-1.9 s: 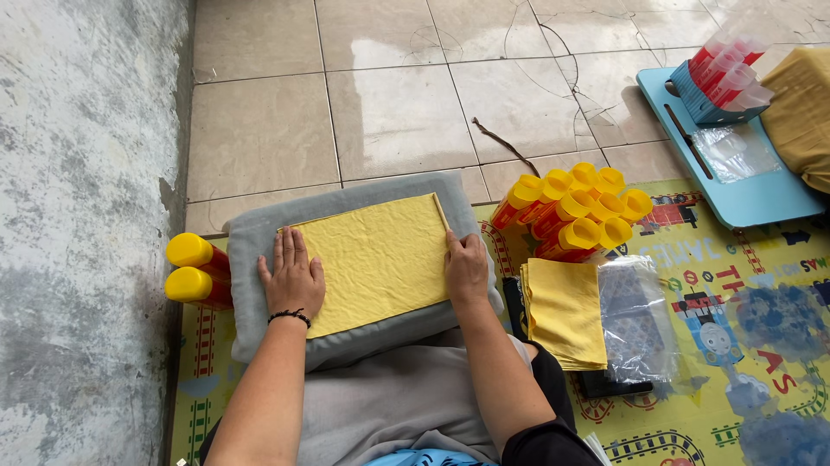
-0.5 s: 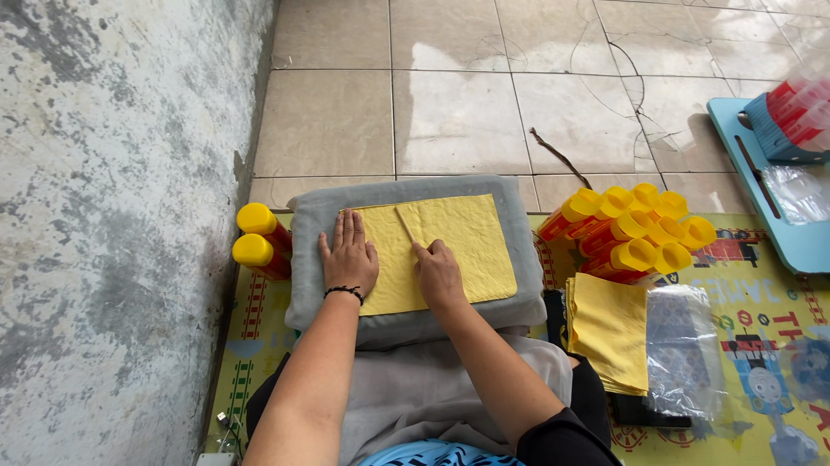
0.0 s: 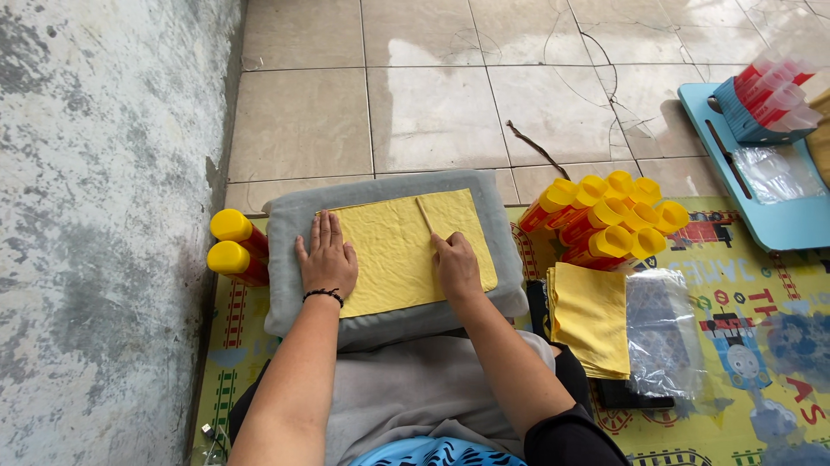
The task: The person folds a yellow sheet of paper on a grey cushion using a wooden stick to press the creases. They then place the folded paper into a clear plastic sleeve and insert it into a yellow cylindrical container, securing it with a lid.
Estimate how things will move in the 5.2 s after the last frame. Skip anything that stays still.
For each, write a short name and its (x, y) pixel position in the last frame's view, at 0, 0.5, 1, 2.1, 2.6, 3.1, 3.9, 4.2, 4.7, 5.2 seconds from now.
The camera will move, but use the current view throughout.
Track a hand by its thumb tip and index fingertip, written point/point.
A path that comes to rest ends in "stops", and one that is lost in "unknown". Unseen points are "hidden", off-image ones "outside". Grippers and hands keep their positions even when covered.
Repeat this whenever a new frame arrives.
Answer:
thin straight wooden stick: (433, 238) (462, 237) (479, 232) (362, 254) (405, 247) (433, 242) (469, 235) (472, 235) (486, 235) (402, 244)
right hand: (440, 253)/(432, 237) (465, 249)/(459, 231) (482, 247)/(478, 230) (373, 268)/(362, 253) (412, 262)/(404, 245) (439, 257)/(432, 239) (474, 249)/(468, 232) (478, 250)/(473, 230) (487, 248)/(485, 230) (402, 257)/(394, 238)

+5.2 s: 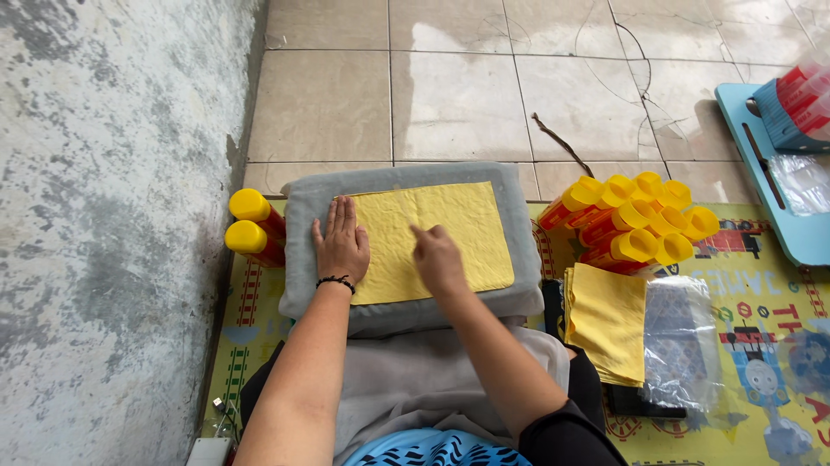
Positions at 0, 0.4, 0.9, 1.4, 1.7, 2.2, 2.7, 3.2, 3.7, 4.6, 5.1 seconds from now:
thin straight wooden stick: (418, 233) (372, 243) (406, 237) (447, 234) (465, 232) (485, 230) (496, 228) (507, 228) (381, 238) (442, 234) (472, 229)
right hand: (417, 246)/(410, 226) (377, 258)/(368, 241) (412, 253)/(405, 236) (451, 250)/(445, 234) (468, 247)/(464, 231) (486, 244)/(484, 227) (496, 242)/(495, 227) (508, 241)/(505, 225) (391, 253)/(380, 239) (448, 253)/(441, 234) (476, 247)/(471, 228)

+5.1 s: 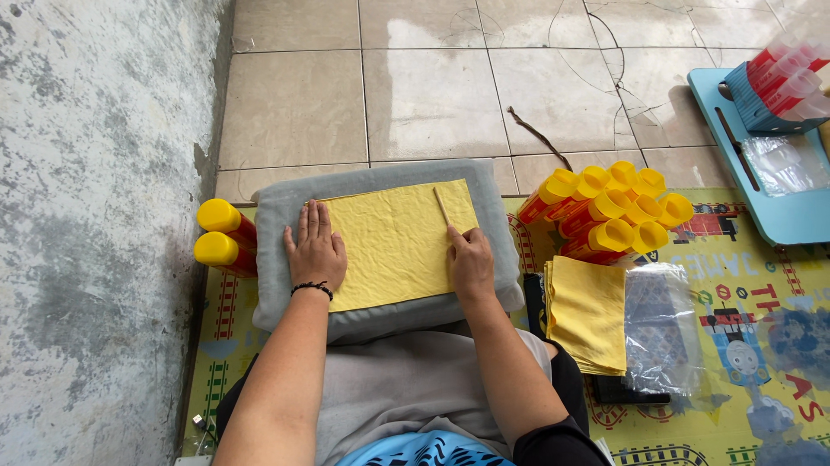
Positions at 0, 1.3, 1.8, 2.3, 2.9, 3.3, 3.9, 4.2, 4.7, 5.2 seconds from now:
thin straight wooden stick: (450, 229) (471, 227) (474, 226) (484, 226) stops
left hand: (336, 235)/(323, 207) (335, 236)/(322, 208) (335, 236)/(322, 208) (335, 236)/(322, 207) (338, 235)/(324, 206) (337, 235)/(324, 207) (337, 236)/(323, 206) (340, 240)/(323, 206) (411, 239)/(411, 204) (414, 247)/(388, 213)
right hand: (455, 247)/(449, 228) (472, 242)/(469, 222) (475, 242)/(472, 223) (483, 242)/(482, 222) (420, 233)/(417, 209) (355, 257)/(359, 222) (414, 241)/(430, 206) stops

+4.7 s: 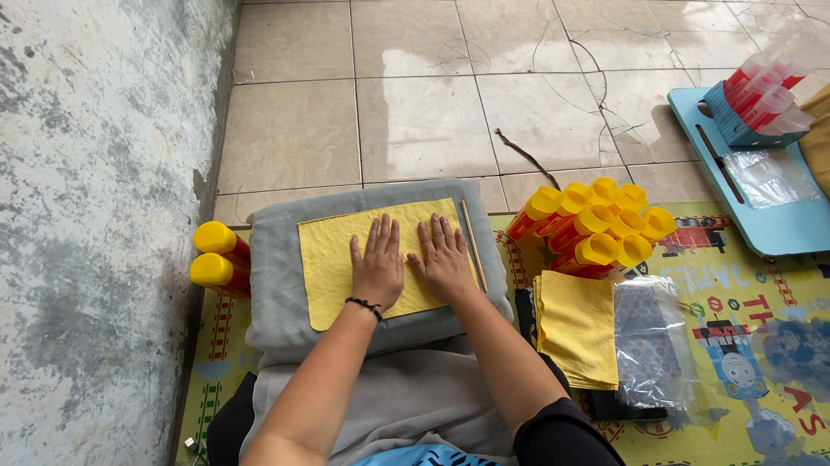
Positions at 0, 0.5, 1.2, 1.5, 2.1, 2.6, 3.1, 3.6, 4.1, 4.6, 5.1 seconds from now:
left hand: (399, 255)/(398, 221) (402, 263)/(377, 231) (351, 271)/(318, 240) (339, 270)/(303, 241) (335, 266)/(293, 244) (335, 268)/(294, 246) (333, 268)/(298, 242) stops

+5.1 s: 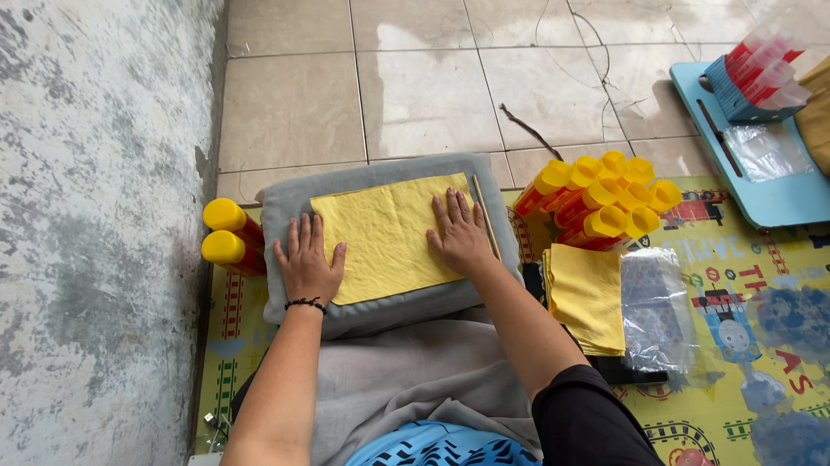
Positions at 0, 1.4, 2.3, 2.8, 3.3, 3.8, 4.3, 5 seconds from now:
yellow cloth-like sheet: (397, 238) (397, 238) (410, 234) (424, 229) (424, 232) (435, 227) stops
left hand: (344, 245)/(317, 219) (352, 243)/(326, 216) (365, 231)/(341, 203) (388, 233)/(377, 198) (397, 231)/(373, 193) (449, 226)/(423, 186) (470, 217)/(442, 187) (421, 233)/(401, 202)
right hand: (429, 232)/(434, 199) (388, 264)/(395, 223) (381, 251)/(383, 220) (382, 243)/(376, 215) (391, 239)/(390, 235) (430, 239)/(429, 216) (448, 247)/(444, 234) (458, 232)/(456, 211)

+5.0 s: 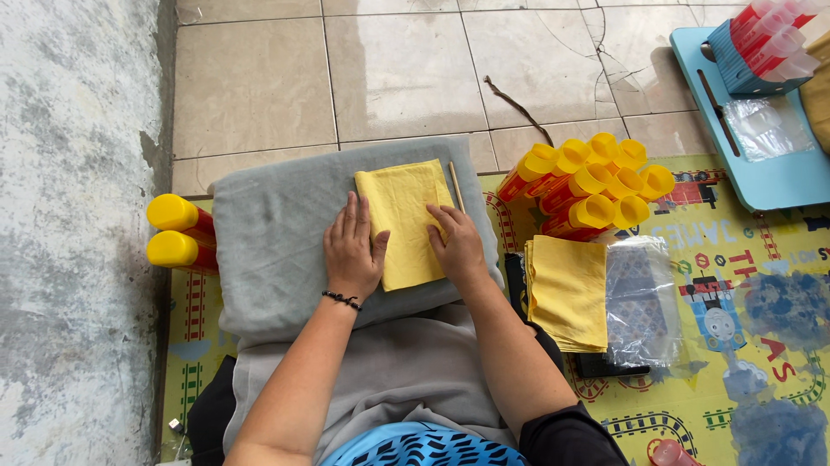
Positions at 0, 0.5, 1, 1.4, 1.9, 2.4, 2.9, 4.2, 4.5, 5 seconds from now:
left hand: (388, 232)/(366, 198) (391, 240)/(371, 206) (389, 241)/(376, 210) (386, 243)/(379, 210) (395, 247)/(381, 211) (399, 252)/(383, 213) (401, 263)/(378, 219) (380, 193)/(372, 170) (382, 196)/(371, 172) (395, 213)/(379, 181)
right hand: (431, 228)/(428, 205) (438, 218)/(433, 195) (443, 220)/(434, 194) (450, 219)/(444, 192) (449, 221)/(445, 200) (404, 247)/(415, 209) (454, 226)/(452, 202) (433, 173)/(430, 165) (437, 177)/(427, 167) (425, 195)/(419, 171)

